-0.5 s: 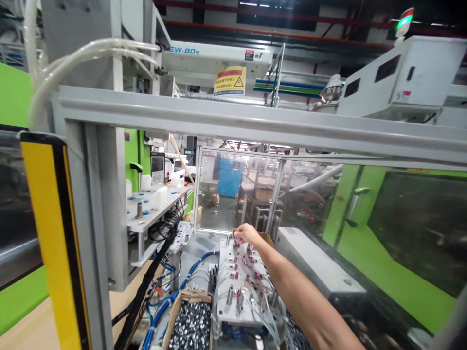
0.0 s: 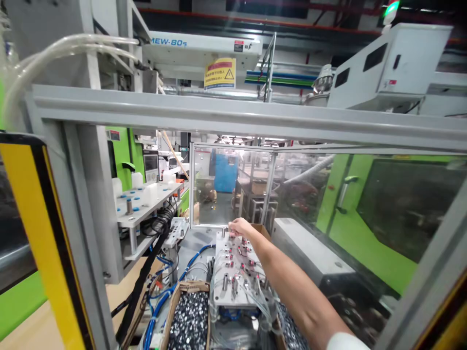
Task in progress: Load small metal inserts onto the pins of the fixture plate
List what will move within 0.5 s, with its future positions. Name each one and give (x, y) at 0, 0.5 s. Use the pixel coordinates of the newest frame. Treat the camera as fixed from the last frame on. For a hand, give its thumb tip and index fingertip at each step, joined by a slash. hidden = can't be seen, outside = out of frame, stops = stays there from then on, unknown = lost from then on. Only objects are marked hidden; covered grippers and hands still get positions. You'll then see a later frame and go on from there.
right hand: (226, 221)/(227, 224) (329, 339)/(318, 334)

